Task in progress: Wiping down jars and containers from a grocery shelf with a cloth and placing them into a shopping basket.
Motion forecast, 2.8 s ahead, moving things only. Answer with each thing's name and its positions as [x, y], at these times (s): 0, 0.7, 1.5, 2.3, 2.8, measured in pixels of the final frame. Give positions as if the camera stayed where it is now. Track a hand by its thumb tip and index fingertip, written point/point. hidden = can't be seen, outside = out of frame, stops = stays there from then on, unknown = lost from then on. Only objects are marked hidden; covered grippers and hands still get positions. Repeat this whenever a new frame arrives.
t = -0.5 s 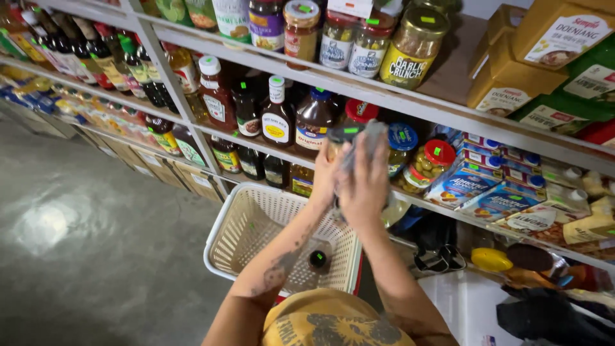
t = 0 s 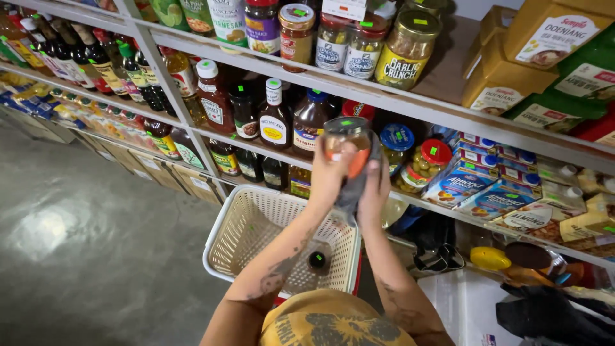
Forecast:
glass jar with black lid and orange label: [347, 149] [350, 153] [350, 151] [365, 148] [497, 106]
gray cloth: [357, 185] [353, 187] [378, 153] [384, 176] [452, 177]
left hand: [351, 146]/[337, 135] [349, 145]/[344, 131] [326, 120]/[351, 135] [370, 141]/[349, 120] [495, 156]/[475, 57]
right hand: [367, 161]/[378, 150] [358, 158]/[371, 135] [372, 158]/[372, 142] [399, 169]/[392, 164] [425, 135]/[506, 95]

